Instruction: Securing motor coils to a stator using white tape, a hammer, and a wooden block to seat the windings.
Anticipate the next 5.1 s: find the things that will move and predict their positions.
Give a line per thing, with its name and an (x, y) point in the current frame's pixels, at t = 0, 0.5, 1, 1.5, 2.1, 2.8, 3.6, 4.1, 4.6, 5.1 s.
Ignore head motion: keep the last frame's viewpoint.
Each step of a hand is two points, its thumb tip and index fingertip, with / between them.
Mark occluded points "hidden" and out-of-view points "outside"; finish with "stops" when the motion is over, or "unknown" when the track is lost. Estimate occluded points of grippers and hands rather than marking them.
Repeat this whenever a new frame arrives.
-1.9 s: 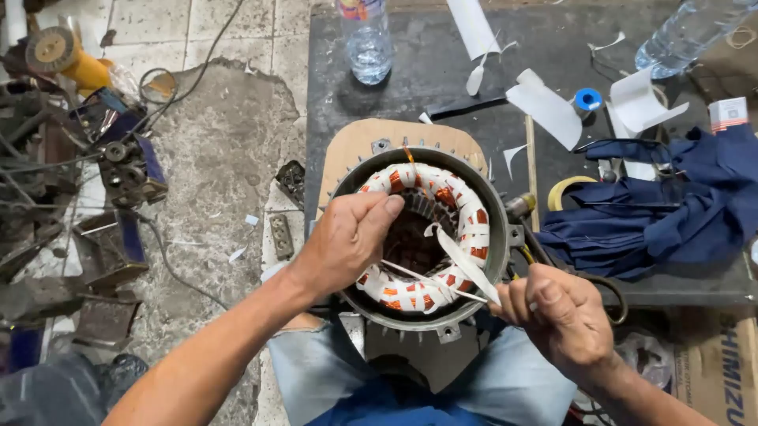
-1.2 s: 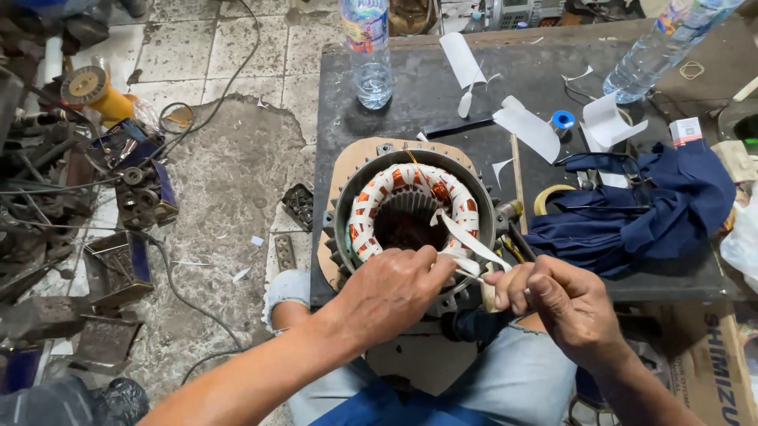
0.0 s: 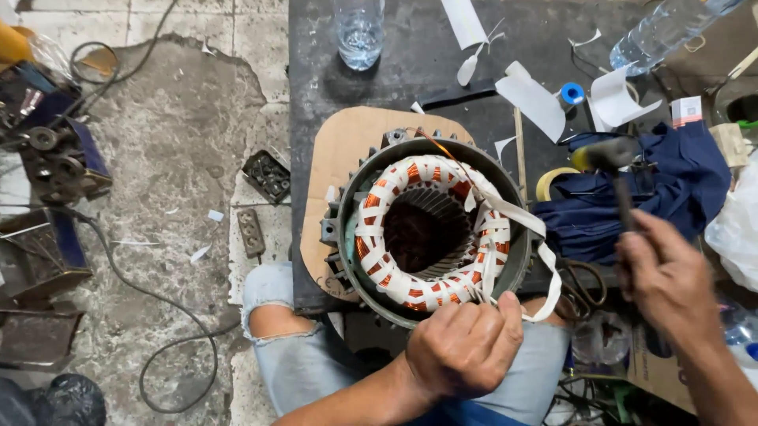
yellow-faced hammer: (628, 225) (676, 188) (526, 243) (515, 270) (576, 297) (573, 260) (687, 412) stops
white tape strip with copper wire needle: (527, 221) (519, 218) (524, 220) (523, 220) (525, 215) (545, 241) (553, 272) (549, 271) (558, 285) (549, 272)
left hand: (513, 303)/(511, 297) (512, 297)/(506, 301) (514, 299)/(509, 302) (517, 299)/(510, 305) (510, 315)/(505, 308) (507, 311)/(508, 306) (497, 307)/(491, 314) (467, 274)/(447, 276) (424, 167)/(430, 174) (479, 282)/(468, 287)
right hand: (628, 240)/(622, 214) (654, 335)/(636, 267) (594, 332)/(533, 250) (601, 338)/(524, 263) (615, 354)/(577, 294) (561, 264)/(567, 234) (597, 313)/(537, 313) (590, 317)/(538, 352) (584, 321)/(555, 350) (590, 336)/(551, 362)

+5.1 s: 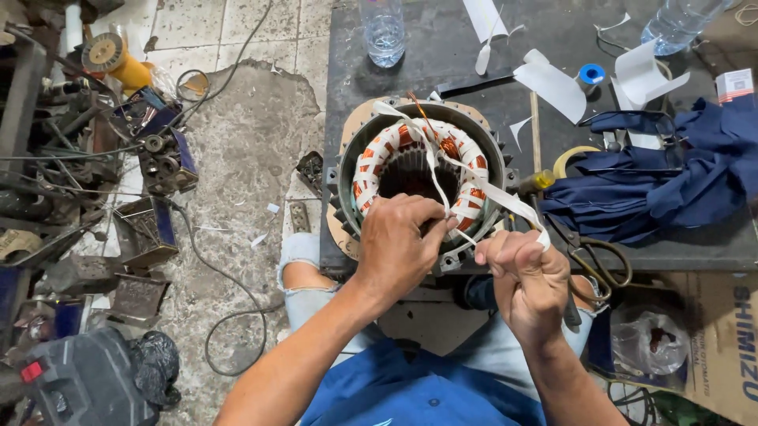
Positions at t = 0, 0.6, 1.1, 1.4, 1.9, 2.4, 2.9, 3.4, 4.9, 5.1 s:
white tape strip with copper wire needle: (509, 202) (507, 183) (443, 157) (483, 173) (508, 181) (507, 177) (497, 176) (493, 177) (469, 200) (484, 185)
left hand: (454, 219)/(446, 224) (455, 221)/(441, 225) (437, 219)/(441, 231) (443, 217)/(442, 225) (439, 219)/(439, 224) (446, 222)/(444, 222) (441, 221)/(441, 218) (446, 218)/(438, 225) (453, 220)/(447, 224) (447, 211)/(439, 221)
right hand: (533, 247)/(508, 281) (558, 201)/(526, 208) (480, 204)/(436, 184) (497, 231)/(524, 244) (516, 273)/(498, 257) (511, 229)/(507, 229) (487, 227)/(492, 225) (471, 222)/(477, 210) (493, 197)/(490, 190) (516, 171)/(509, 178)

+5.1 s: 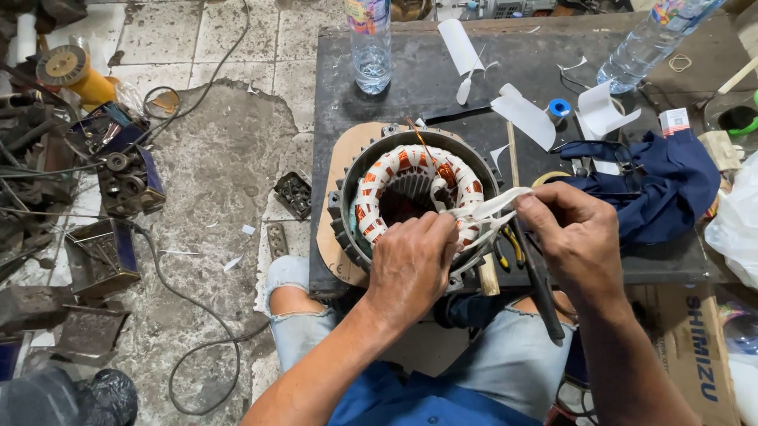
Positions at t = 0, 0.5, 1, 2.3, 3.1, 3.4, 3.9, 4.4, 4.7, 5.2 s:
white tape strip with copper wire needle: (488, 209) (445, 189) (441, 204) (465, 205) (490, 218) (486, 224) (463, 247) (454, 250) (446, 247) (451, 237)
left hand: (453, 234)/(445, 244) (457, 238)/(476, 222) (461, 241)/(473, 196) (461, 245)/(433, 245) (455, 240)/(499, 193) (459, 249)/(465, 224) (450, 247)/(431, 247) (434, 237)/(406, 252) (427, 246)/(380, 248) (428, 206)/(412, 247)
right hand: (518, 197)/(511, 203) (461, 191)/(458, 208) (474, 219)/(435, 188) (483, 234)/(462, 218) (515, 233)/(500, 240) (532, 232)/(506, 253) (538, 242)/(517, 257) (513, 269)/(486, 249) (517, 268)/(495, 261) (521, 249)/(528, 275)

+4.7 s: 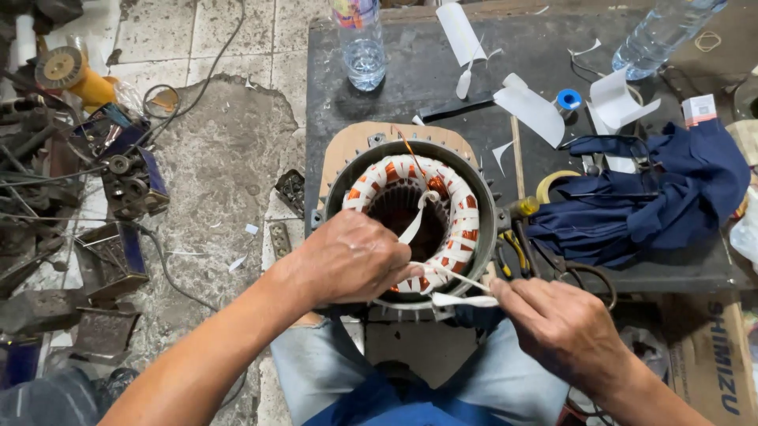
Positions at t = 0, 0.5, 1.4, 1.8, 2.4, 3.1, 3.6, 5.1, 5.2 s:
white tape strip with copper wire needle: (438, 267) (437, 267) (460, 264) (474, 259) (466, 292) (446, 270) (456, 269) (484, 243) (485, 241)
left hand: (417, 267)/(367, 270) (412, 232)/(397, 274) (407, 160)/(386, 155) (439, 272)/(439, 259) (442, 266)/(430, 266) (372, 216)/(364, 223) (419, 267)/(441, 293) (417, 269)/(468, 259) (422, 268)/(465, 259)
right hand: (515, 291)/(491, 282) (512, 288)/(523, 308) (535, 198)/(524, 220) (542, 204)/(526, 226) (519, 303)/(506, 322) (525, 277)/(509, 293) (525, 221)/(513, 254) (571, 298)/(581, 281) (575, 299)/(584, 281)

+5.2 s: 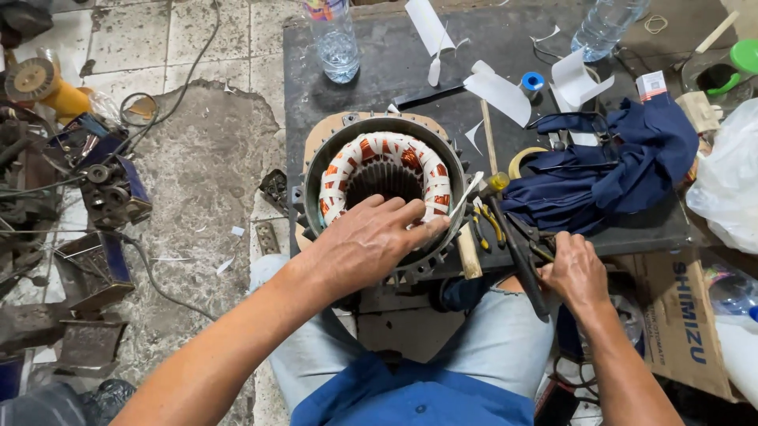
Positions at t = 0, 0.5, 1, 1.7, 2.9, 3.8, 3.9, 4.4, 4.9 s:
large metal scissors: (545, 244) (578, 243) (562, 253) (542, 256) (446, 309) (432, 293) (432, 289) (438, 284) (440, 282)
white tape strip with copper wire needle: (459, 202) (443, 223) (459, 212) (397, 224) (425, 239) (423, 235) (422, 236) hidden hidden
left hand: (403, 232)/(443, 221) (393, 182)/(405, 180) (431, 221)/(427, 231) (359, 182)/(380, 159) (381, 219)/(394, 233) (402, 232)/(392, 243) (400, 232)/(393, 245) (387, 234)/(397, 252) (386, 232)/(399, 252)
right hand: (553, 266)/(560, 249) (586, 274)/(593, 262) (546, 280)/(552, 270) (522, 284)/(528, 273) (469, 301)/(432, 349) (449, 284)/(419, 326) (449, 282)/(423, 327) (453, 274)/(434, 327) (454, 272)/(434, 326)

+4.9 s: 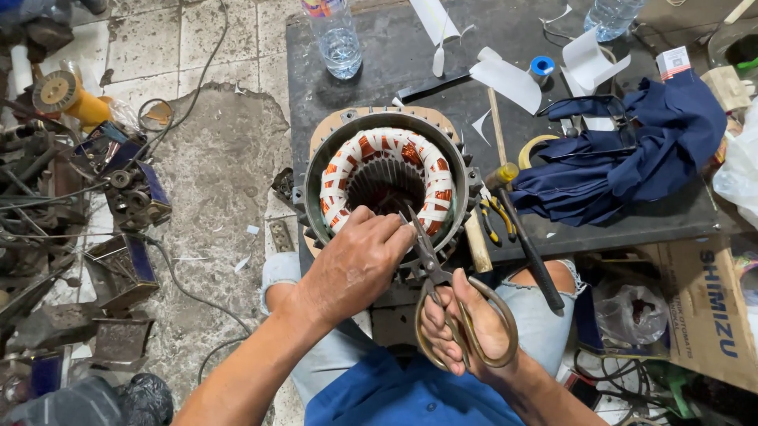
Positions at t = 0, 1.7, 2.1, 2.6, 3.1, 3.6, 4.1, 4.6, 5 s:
yellow-faced hammer: (526, 241) (526, 241) (526, 241) (526, 241) (526, 241) (526, 241) (526, 241) (528, 237) (611, 206)
large metal scissors: (442, 280) hidden (555, 196) stops
long wooden block: (477, 246) (477, 246) (477, 246) (477, 246) (479, 238) (591, 177) (53, 266) (192, 202) (256, 136)
white tape strip with copper wire needle: hidden (599, 260) (698, 97) (568, 117) stops
left hand: (384, 231)/(397, 251) outside/(669, 18) (492, 359)/(537, 345) (455, 249)/(421, 203) (458, 262)/(413, 216) (377, 251)/(389, 220) outside/(62, 203) (245, 179)/(264, 174) (355, 171)/(320, 132)
right hand: (456, 270)/(436, 325) (549, 166)/(548, 197) outside (500, 221)/(519, 216) (483, 239)/(486, 232) (542, 256)/(559, 234) (496, 252)/(502, 227) (523, 267)/(539, 238) (580, 241)/(575, 226)

